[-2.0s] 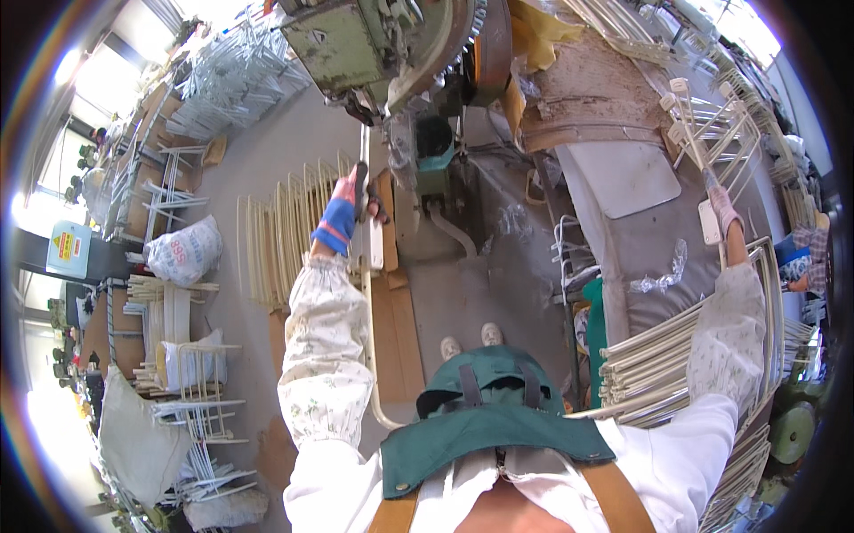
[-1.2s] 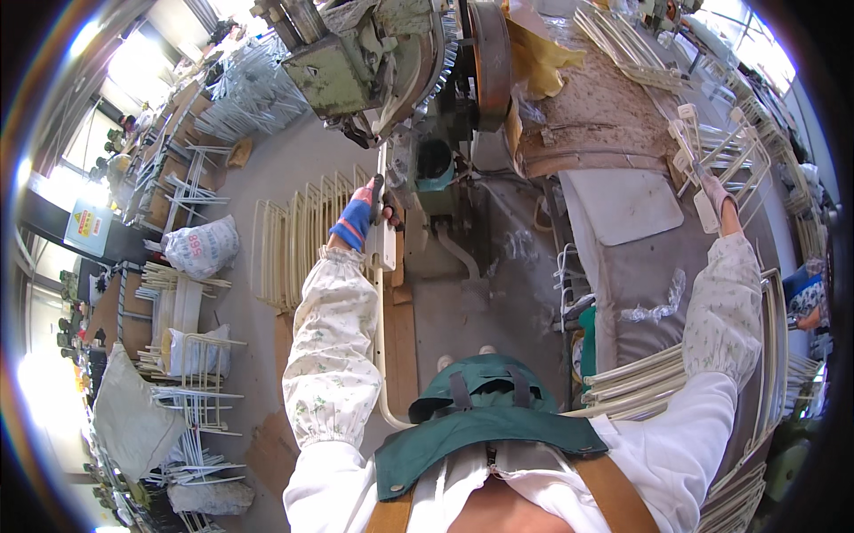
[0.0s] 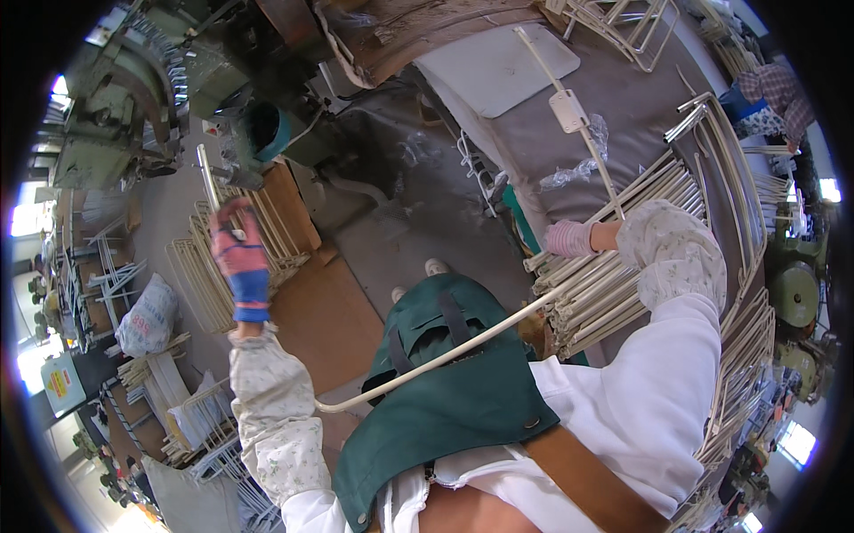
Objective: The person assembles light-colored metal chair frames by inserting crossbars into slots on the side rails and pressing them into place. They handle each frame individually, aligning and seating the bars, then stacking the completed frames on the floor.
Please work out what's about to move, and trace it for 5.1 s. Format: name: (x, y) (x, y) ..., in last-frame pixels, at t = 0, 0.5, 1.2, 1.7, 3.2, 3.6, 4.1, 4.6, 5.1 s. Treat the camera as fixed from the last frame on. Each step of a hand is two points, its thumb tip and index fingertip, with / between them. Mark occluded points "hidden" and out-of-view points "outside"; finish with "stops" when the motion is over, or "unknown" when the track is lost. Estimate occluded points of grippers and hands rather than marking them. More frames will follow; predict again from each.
cream U-shaped metal frame with plastic brackets: (447, 356) (447, 356) (447, 356) (447, 356) (237, 252) (233, 251) (269, 235) (245, 248) (254, 240)
cream metal crossbar: (587, 229) (376, 229) (347, 98) (349, 88) (369, 72) (384, 67) (412, 54) (362, 49) (374, 48)
left hand: (247, 208)/(242, 201) (327, 237)/(332, 224) (239, 141)/(258, 144) (253, 117)/(269, 116) (273, 108)/(292, 104) (273, 102)/(294, 100) (214, 243)/(214, 232) (268, 328)/(288, 329) (272, 328)/(289, 330)
right hand: (561, 253)/(558, 247) (389, 242)/(377, 226) (371, 98)/(333, 88) (365, 86)/(330, 76) (542, 31)/(538, 51) (569, 10)/(564, 28) (601, 15)/(605, 19) outside outside

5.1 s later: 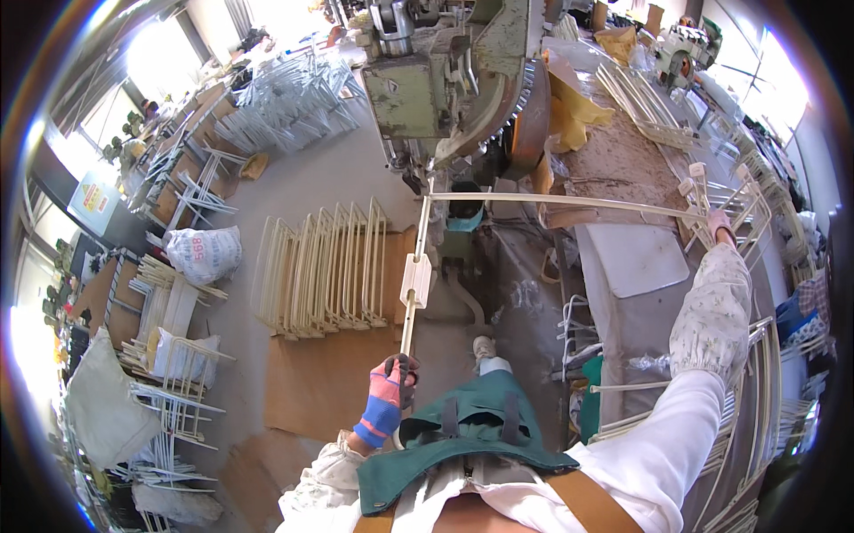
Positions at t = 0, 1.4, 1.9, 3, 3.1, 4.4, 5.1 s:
cream U-shaped metal frame with plastic brackets: (416, 280) (421, 233) (425, 229) (446, 207) (446, 207) (403, 240) (395, 243)
cream metal crossbar: (567, 200) (566, 153) (574, 164) (573, 179) stops
cream metal crossbar: hidden hidden hidden (515, 282) (520, 261) (559, 237) (557, 226)
left hand: (403, 355)/(414, 366) (419, 293)/(432, 300) (412, 304)/(426, 307) (433, 255)/(424, 251) (395, 232)/(391, 233) (490, 204)/(499, 214) (488, 197)/(496, 212)
right hand: (707, 213)/(709, 214) (687, 162)/(685, 173) (676, 183)/(680, 190) (550, 298)/(529, 289) (569, 280)/(544, 265) (681, 249)/(679, 252) (691, 252)/(691, 262)

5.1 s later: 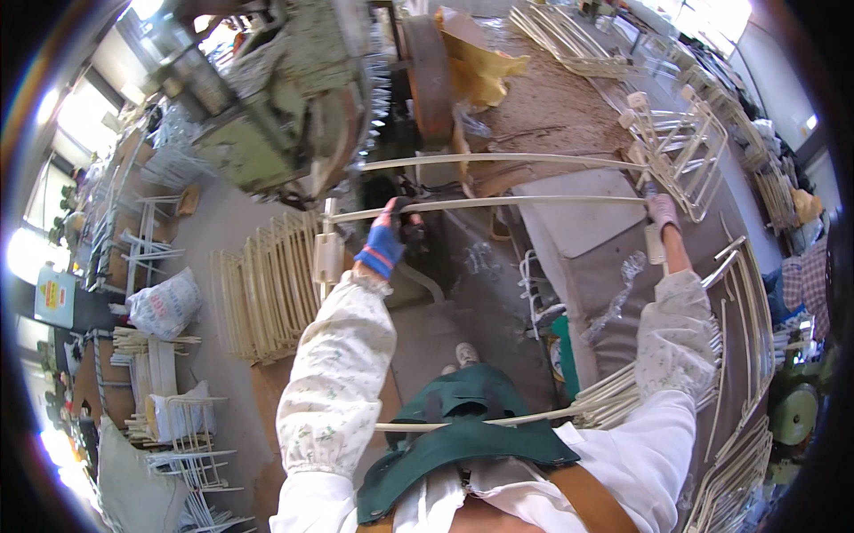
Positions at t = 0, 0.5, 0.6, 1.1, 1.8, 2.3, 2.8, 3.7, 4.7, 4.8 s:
cream U-shaped metal frame with plastic brackets: (328, 257) (337, 253) (332, 256) (345, 248) (362, 248) (430, 208) (362, 214) (380, 204) stops
cream metal crossbar: (496, 157) (501, 131) (501, 131) (512, 128) (540, 153) (626, 203) (608, 301) (563, 340) (541, 310) (538, 308)
cream metal crossbar: (494, 201) (514, 170) (508, 171) (513, 167) (540, 202) (620, 258) (571, 336) (522, 354) (485, 330) (483, 329)
left hand: (405, 193)/(417, 207) (334, 351)/(356, 361) (327, 354)/(346, 364) (335, 351)/(350, 365) (344, 349)/(358, 366) (365, 298)/(362, 307) (304, 245)/(311, 229) (297, 234)/(306, 217) (285, 238)/(287, 227) (284, 239)/(284, 229)
right hand: (654, 197)/(656, 207) (683, 152)/(690, 161) (681, 153)/(688, 163) (678, 151)/(685, 157) (710, 222)/(717, 231) (742, 359)/(743, 364) (623, 498)/(611, 506) (573, 518)/(561, 521) (597, 370)/(596, 357) (599, 356)/(596, 340)

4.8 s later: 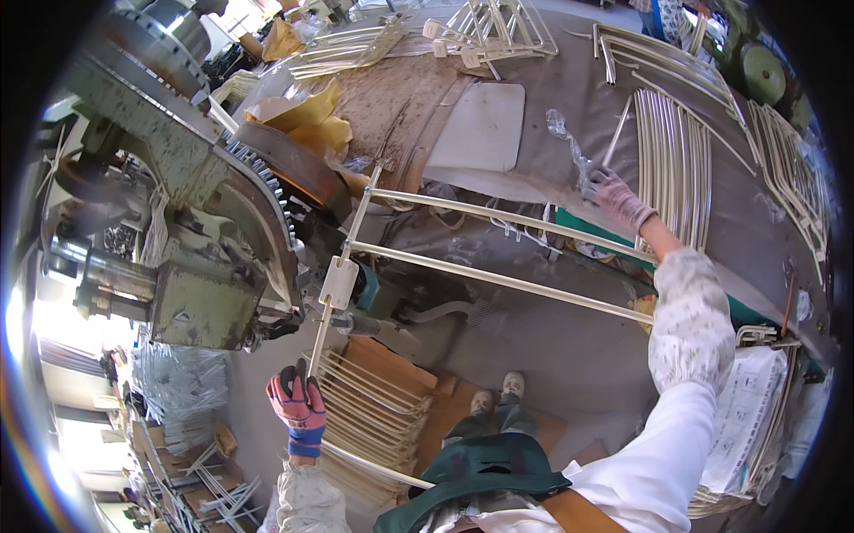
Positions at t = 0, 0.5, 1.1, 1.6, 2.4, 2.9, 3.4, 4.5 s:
cream U-shaped metal frame with plastic brackets: (339, 284) (334, 287) (334, 287) (334, 287) (343, 283) (338, 288) (332, 293) (320, 304)
cream metal crossbar: (527, 221) (543, 205) (543, 205) (543, 205) (543, 205) (543, 205) (562, 186) (559, 190)
cream metal crossbar: (514, 282) (527, 257) (527, 257) (527, 257) (527, 257) (527, 257) (549, 247) (542, 255)
cream metal crossbar: (618, 137) (552, 231) (465, 311) (477, 326) (521, 352) (515, 356) (516, 355) (500, 358)
left hand: (307, 384)/(298, 376) (463, 286)/(458, 273) (333, 332)/(350, 334) (339, 308)/(358, 310) (393, 319)/(400, 325) (388, 320)/(390, 322) (318, 374)/(331, 379) (310, 392)/(325, 412)
right hand: (603, 199)/(587, 193) (475, 265)/(428, 249) (485, 309)/(455, 293) (460, 340)/(443, 317) (705, 362)/(691, 363) (688, 372)/(686, 370) (738, 378)/(734, 375) (755, 382)/(749, 390)

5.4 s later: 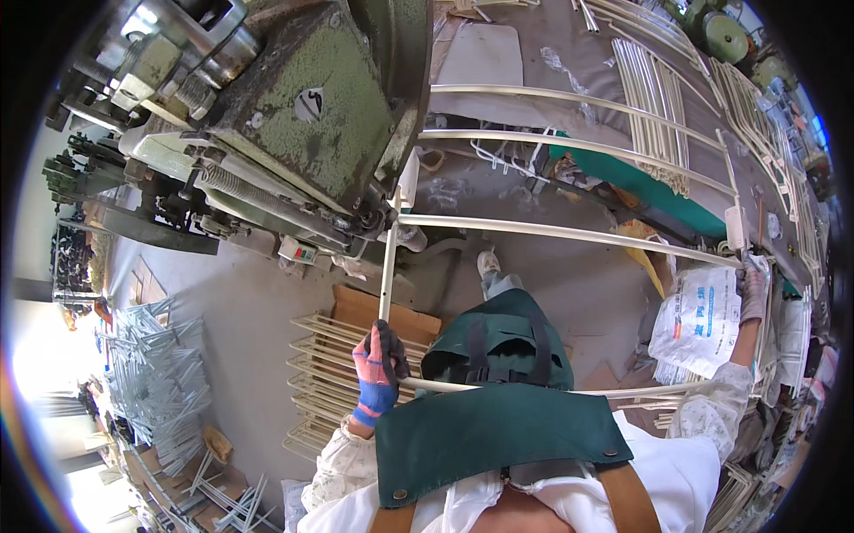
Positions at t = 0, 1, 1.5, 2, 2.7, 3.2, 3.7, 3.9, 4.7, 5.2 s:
cream U-shaped metal frame with plastic brackets: (407, 184) (440, 106) (419, 122) (395, 141) (418, 128) (435, 115) (435, 115) (435, 115) (427, 115) (407, 122)
cream metal crossbar: (580, 99) (649, 79) (609, 96) (573, 102) (596, 97) (677, 76) stops
cream metal crossbar: (580, 144) (632, 112) (591, 136) (559, 153) (584, 146) (605, 139) stops
cream metal crossbar: (574, 235) (612, 186) (572, 209) (533, 242) (557, 232) (566, 205) stops
cream metal crossbar: hidden hidden hidden hidden (644, 102) (685, 100) (595, 222) (579, 225) (597, 248) (572, 271)
left hand: (373, 322)/(389, 346) (379, 228)/(391, 257) (374, 243)/(381, 259) (355, 258)/(362, 275) (368, 249)/(363, 251) (650, 117)/(637, 87) (458, 201)/(478, 212) (424, 202)/(444, 212) (431, 212)/(435, 221) (426, 220)/(436, 239)
right hand: (748, 250)/(746, 258) (770, 266)/(765, 274) (722, 243)/(729, 256) (633, 149)/(632, 147) (642, 130)/(637, 128) (649, 117)/(636, 86) (637, 230)/(619, 214) (608, 236)/(594, 213) (715, 286)/(724, 273) (703, 313)/(707, 305)

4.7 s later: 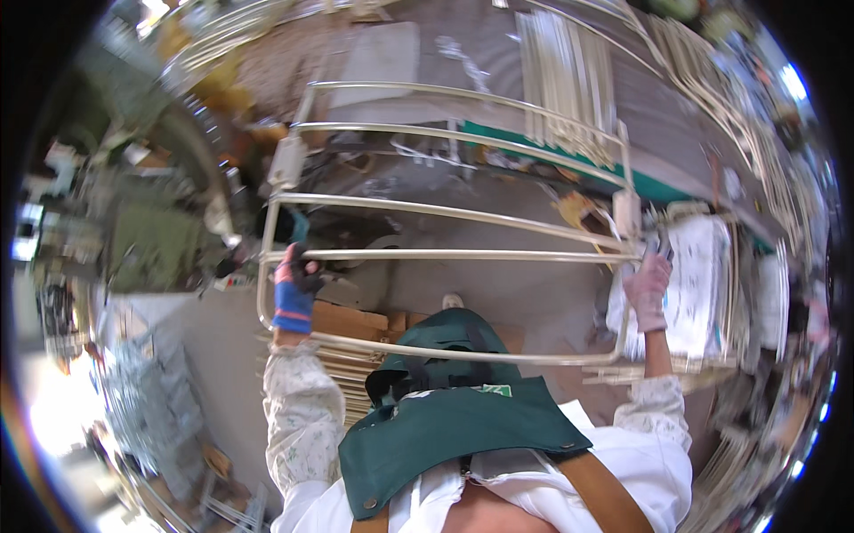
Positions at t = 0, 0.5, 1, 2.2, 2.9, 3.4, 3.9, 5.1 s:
cream U-shaped metal frame with plastic brackets: (287, 163) (289, 162) (289, 163) (288, 177) (379, 150) (262, 472) (326, 432) (231, 353)
cream metal crossbar: (474, 96) (474, 96) (469, 59) (465, 59) (650, 79) (222, 80) outside (304, 479)
cream metal crossbar: (467, 137) (467, 137) (463, 105) (457, 104) (603, 160) (352, 201) outside (324, 451)
cream metal crossbar: (460, 213) (460, 213) (463, 185) (455, 181) (553, 264) (444, 279) (456, 479) (375, 397)
cream metal crossbar: (460, 255) (448, 277) (466, 257) (458, 256) (534, 319) (484, 312) (481, 420) (430, 326)
left hand: (300, 248)/(304, 255) (293, 257)/(304, 271) (276, 295)/(291, 301) (280, 303)/(289, 309) (346, 269)/(359, 269) (359, 470)/(352, 460) (513, 524)/(514, 517) (598, 439)/(601, 424)
right hand: (636, 269)/(646, 254) (633, 296)/(639, 287) (695, 280)/(700, 278) (693, 279)/(697, 275) (703, 363)/(711, 358) (616, 118)/(616, 100) (385, 374)/(381, 363) (295, 239)/(294, 242)

